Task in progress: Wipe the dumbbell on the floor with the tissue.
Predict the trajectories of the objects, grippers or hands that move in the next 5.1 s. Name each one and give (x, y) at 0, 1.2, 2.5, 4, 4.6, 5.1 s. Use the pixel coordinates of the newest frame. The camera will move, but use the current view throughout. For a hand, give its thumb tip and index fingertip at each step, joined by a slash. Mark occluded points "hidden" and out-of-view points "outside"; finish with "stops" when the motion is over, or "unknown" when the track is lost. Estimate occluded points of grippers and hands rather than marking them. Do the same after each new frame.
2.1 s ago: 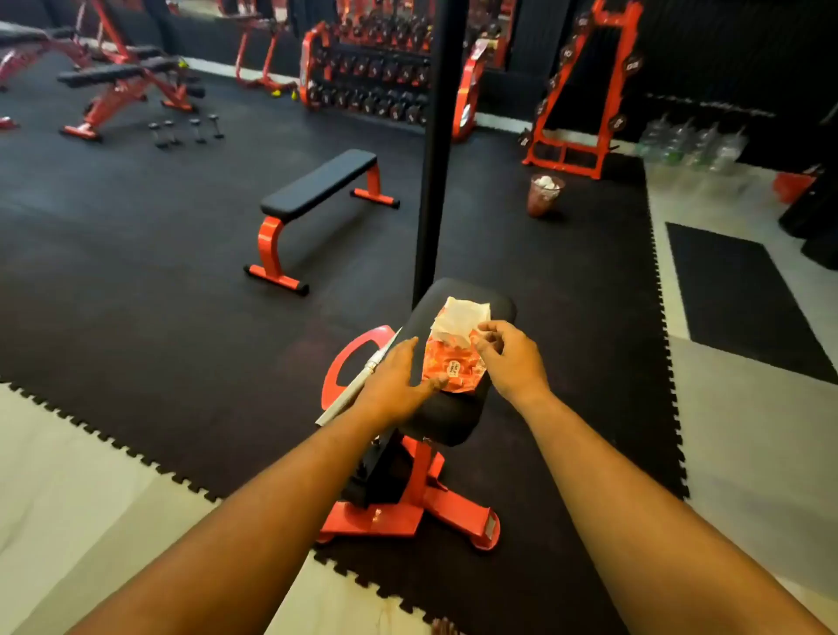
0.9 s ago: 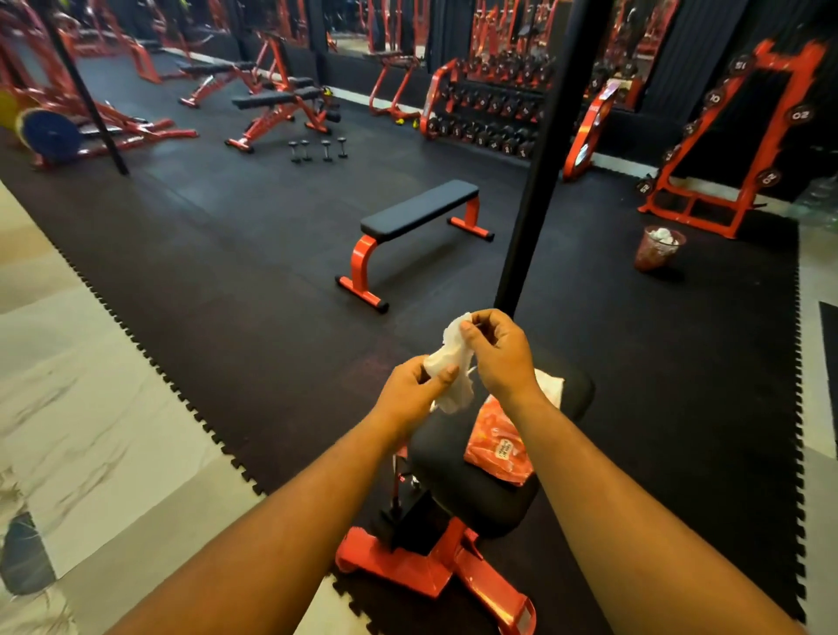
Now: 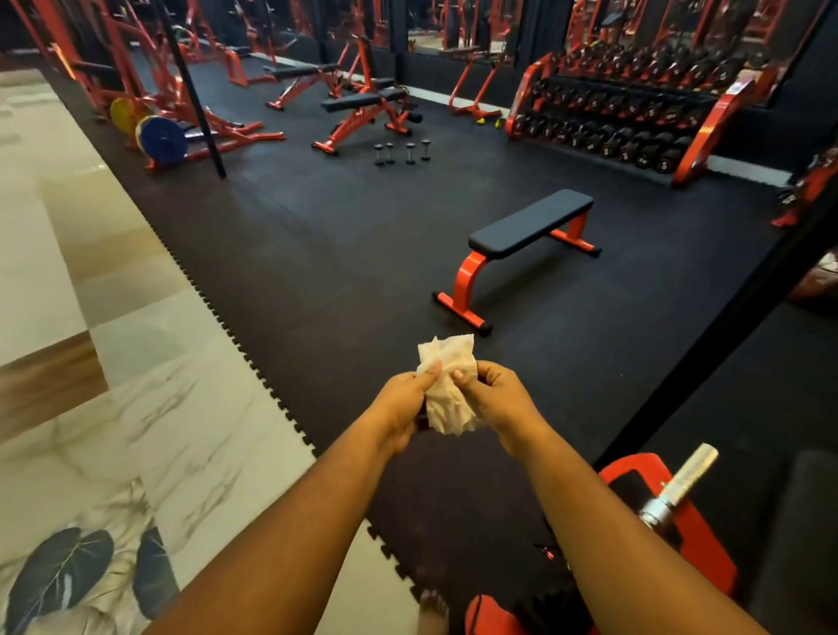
white tissue: (448, 381) (510, 192) (634, 134) (685, 97) (677, 80) (650, 68)
left hand: (436, 360)/(450, 378) (507, 192)/(505, 197) (635, 127)/(632, 132) (678, 93)/(680, 92) (672, 77)/(674, 78) (649, 68)/(646, 71)
right hand: (453, 370)/(449, 374) (517, 171)/(517, 174) (645, 129)/(646, 129) (691, 93)/(692, 94) (682, 78)/(682, 77) (653, 67)/(651, 66)

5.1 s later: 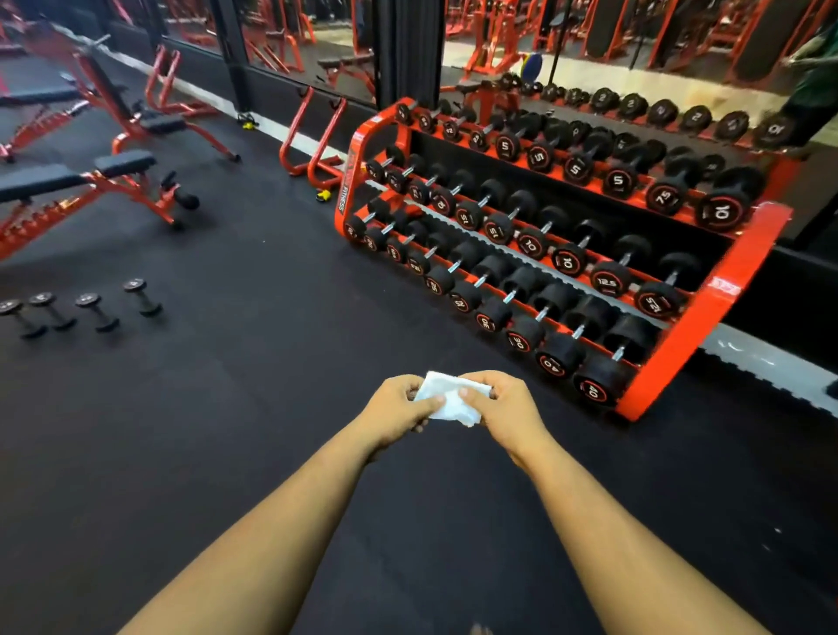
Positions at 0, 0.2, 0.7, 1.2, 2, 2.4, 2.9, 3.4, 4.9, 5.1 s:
white tissue: (452, 397) (423, 343) (332, 253) (223, 205) (118, 167) (80, 161) (124, 224) (152, 279) (120, 325) (122, 322)
small black 2.5 dumbbell: (143, 296) (143, 296) (143, 296) (143, 296) (143, 296) (143, 296) (143, 296) (148, 293) (135, 326) (134, 326)
left hand: (442, 397)/(438, 400) (416, 333)/(417, 337) (328, 263)/(330, 265) (213, 207)/(215, 206) (112, 169)/(114, 172) (71, 159)/(73, 166) (117, 233)/(109, 239) (148, 288)/(135, 275) (130, 327)/(104, 329) (129, 326)/(104, 329)
right hand: (464, 394)/(458, 385) (435, 347)/(434, 340) (344, 249)/(338, 249) (228, 196)/(220, 194) (119, 156)/(114, 157) (80, 160)/(79, 162) (127, 221)/(122, 221) (155, 277)/(152, 276) (119, 323)/(122, 326) (124, 320)/(122, 322)

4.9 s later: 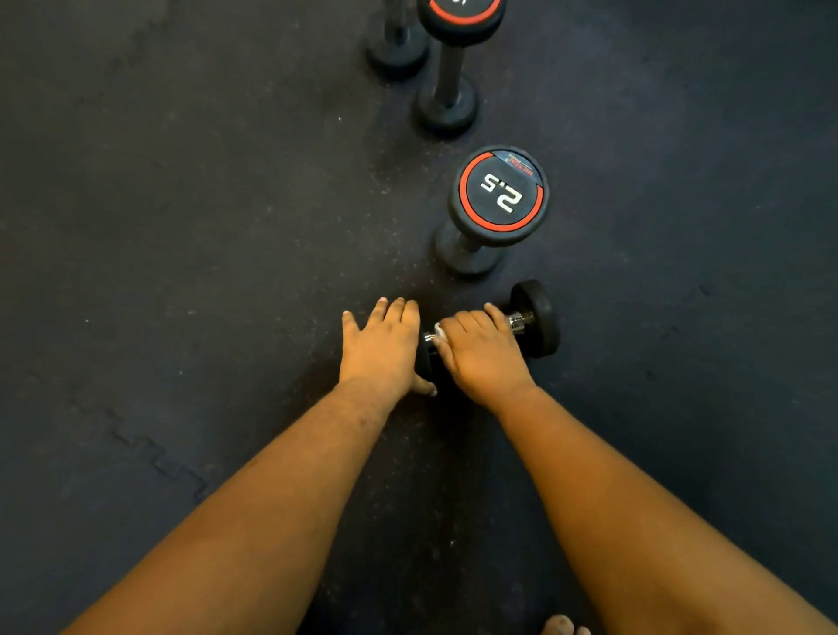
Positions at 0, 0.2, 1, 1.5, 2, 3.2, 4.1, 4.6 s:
white tissue: (440, 333) (459, 327) (489, 310) (459, 318) (468, 313) (488, 331) (477, 340) (472, 339)
right hand: (443, 335)/(449, 329) (464, 336)/(463, 321) (475, 341)/(478, 300) (447, 358)/(443, 315) (445, 348)/(440, 314) (508, 308)/(498, 310) (488, 316)/(477, 317) (496, 310)/(484, 312)

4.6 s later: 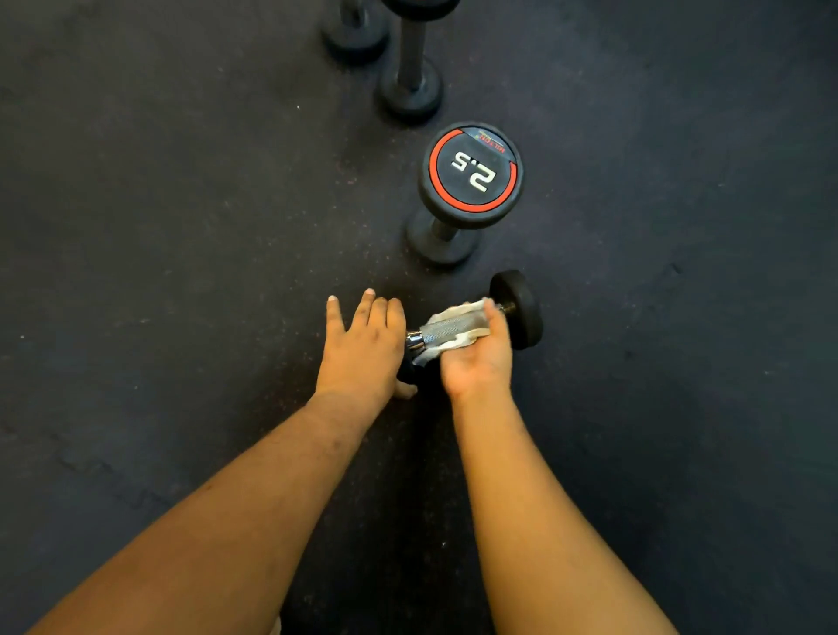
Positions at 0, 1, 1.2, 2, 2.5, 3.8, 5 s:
white tissue: (452, 330) (434, 361) (462, 324) (630, 395) (708, 333) (547, 281) (344, 273)
small black 2.5 dumbbell: (457, 327) (458, 326) (455, 326) (576, 311) (703, 259) (707, 252) (336, 290)
small black 2.5 dumbbell: (462, 196) (462, 196) (462, 196) (462, 196) (462, 196) (471, 204) (344, 288)
left hand: (414, 388)/(389, 294) (411, 385)/(392, 291) (416, 386)/(398, 291) (607, 351)/(565, 257) (711, 213)/(723, 221) (492, 236)/(524, 135) (336, 362)/(255, 295)
right hand: (475, 298)/(463, 301) (420, 362)/(411, 355) (469, 332)/(463, 310) (625, 303)/(615, 343) (787, 252)/(731, 268) (570, 249)/(567, 234) (362, 315)/(316, 285)

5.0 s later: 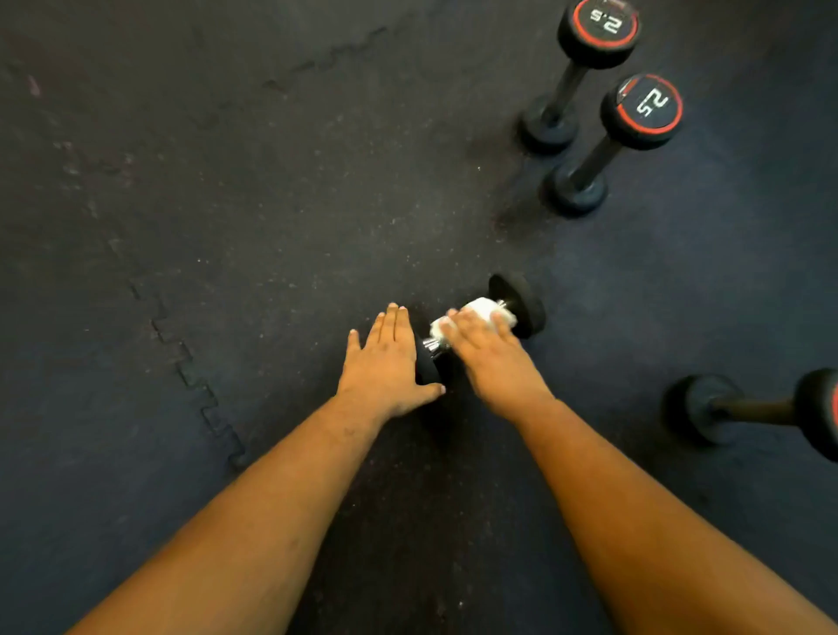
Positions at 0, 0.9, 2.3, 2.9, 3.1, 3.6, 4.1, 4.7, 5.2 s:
white tissue: (477, 314) (485, 317) (474, 312) (470, 360) (484, 331) (479, 345) (467, 335) (467, 333) (464, 358)
left hand: (442, 386)/(399, 303) (445, 391)/(404, 315) stops
right hand: (475, 355)/(449, 314) (436, 353)/(429, 339) (464, 360)/(439, 328) (479, 354)/(481, 337) (494, 317)/(490, 311) (492, 319)/(484, 314) (478, 304)/(469, 310) (476, 306)/(466, 307) (469, 344)/(458, 340)

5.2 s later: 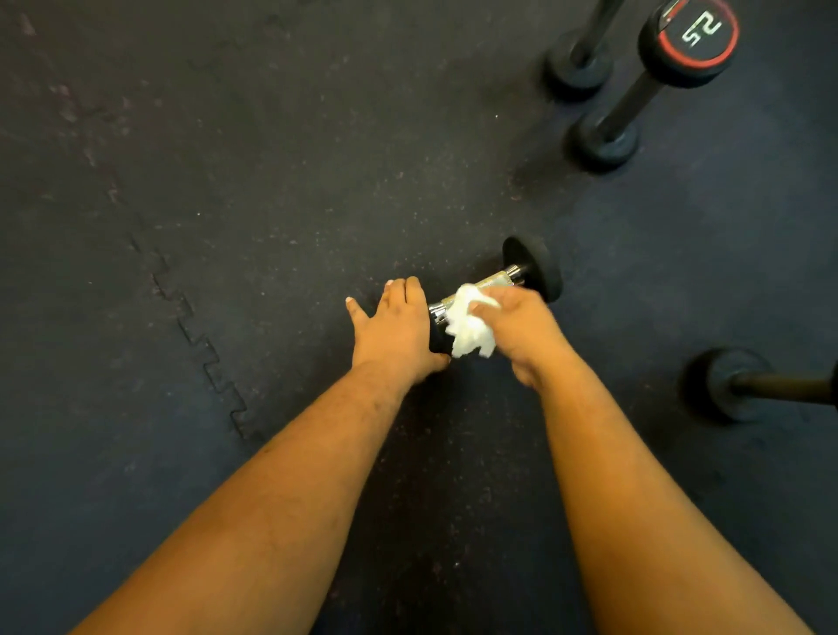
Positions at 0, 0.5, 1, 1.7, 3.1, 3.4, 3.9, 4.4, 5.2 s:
white tissue: (469, 321) (451, 291) (453, 292) (471, 286) outside hidden hidden hidden hidden
small black 2.5 dumbbell: (478, 292) (477, 292) (477, 291) (477, 292) outside stops
small black 2.5 dumbbell: (478, 292) (475, 292) (475, 291) (475, 292) (576, 290) stops
left hand: (451, 358)/(410, 277) (446, 359)/(410, 275) (444, 360)/(410, 275) (444, 360)/(410, 273) outside/(740, 347) unknown
right hand: (475, 307)/(464, 302) (485, 318)/(456, 275) (468, 333)/(455, 286) (478, 333)/(473, 283) outside unknown

